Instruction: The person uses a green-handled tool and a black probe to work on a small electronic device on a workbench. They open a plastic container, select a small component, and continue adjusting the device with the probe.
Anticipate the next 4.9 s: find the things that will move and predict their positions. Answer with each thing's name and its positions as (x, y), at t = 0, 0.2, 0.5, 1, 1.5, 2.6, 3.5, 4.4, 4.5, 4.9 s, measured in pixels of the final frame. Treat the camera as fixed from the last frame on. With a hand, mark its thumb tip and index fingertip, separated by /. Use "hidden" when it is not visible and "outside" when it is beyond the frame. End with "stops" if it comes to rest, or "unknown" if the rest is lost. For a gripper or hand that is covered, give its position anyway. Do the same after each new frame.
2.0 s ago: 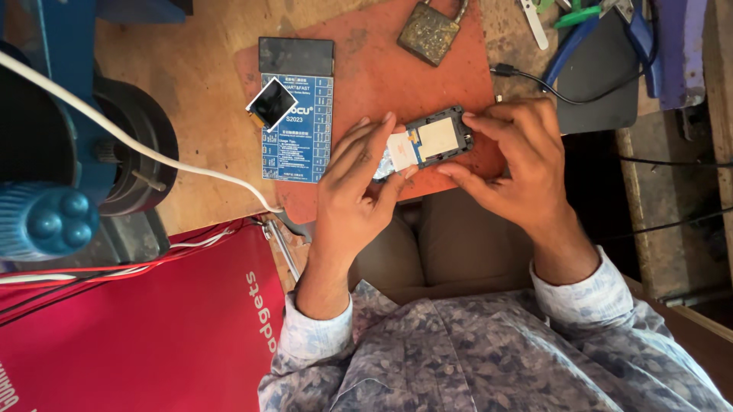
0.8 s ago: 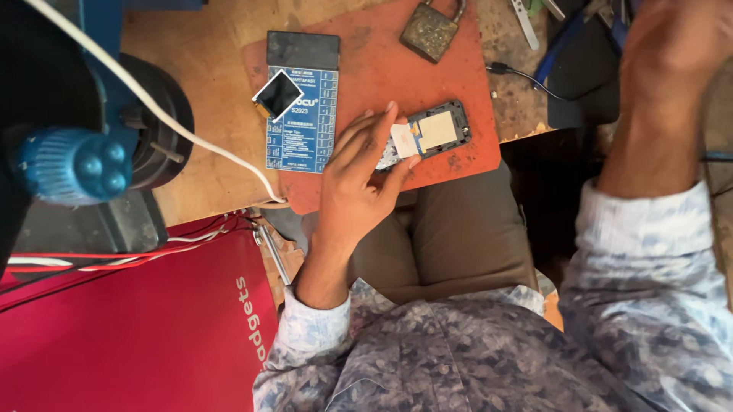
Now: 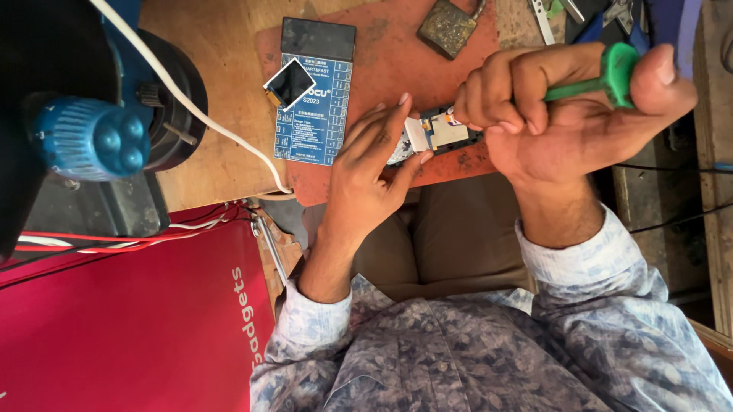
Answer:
green-plunger syringe: (552, 94) (553, 97) (555, 99) (547, 109) (540, 121) (597, 89) (546, 43) stops
right hand: (695, 61)/(544, 137) (687, 73)/(547, 134) (686, 76)/(549, 130) (670, 87)/(546, 140) (641, 102)/(537, 154) (643, 109)/(562, 109) outside (710, 171)/(713, 173) (708, 172)/(713, 174) (704, 174)/(710, 176)

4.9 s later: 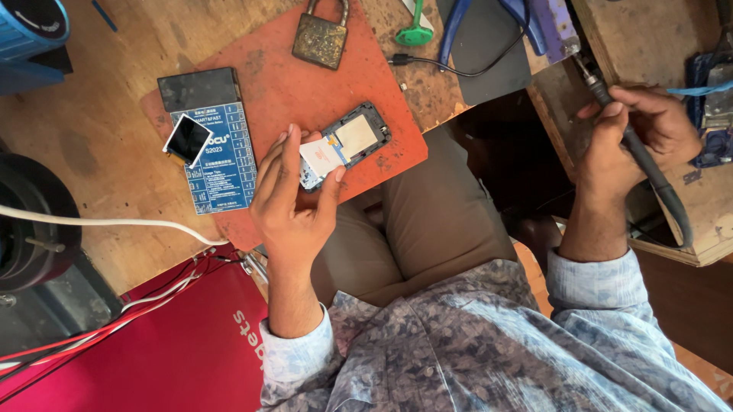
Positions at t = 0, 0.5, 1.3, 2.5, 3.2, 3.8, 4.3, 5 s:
black soldering iron probe: (636, 147) (600, 147) (451, 158) (452, 162) (455, 160) (455, 161) stops
right hand: (616, 93)/(624, 93) (581, 119)/(579, 98) (383, 142)/(385, 132) (382, 145)/(384, 135) (383, 143)/(388, 133) (383, 145)/(386, 134) stops

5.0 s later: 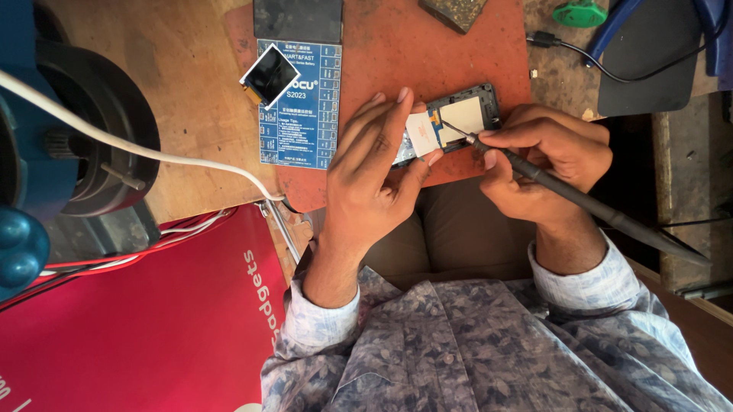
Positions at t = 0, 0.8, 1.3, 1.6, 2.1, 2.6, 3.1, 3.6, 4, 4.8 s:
black soldering iron probe: (567, 191) (564, 191) (564, 191) (566, 190) (592, 180) (572, 189) (565, 190) stops
right hand: (483, 146)/(494, 136) (481, 146)/(488, 136) (481, 144)/(489, 136) (483, 142)/(487, 132) (509, 126)/(513, 123) (487, 140)/(492, 135) (485, 144)/(491, 136) (489, 139)/(495, 132) (485, 140)/(492, 134) (481, 141)/(488, 131)

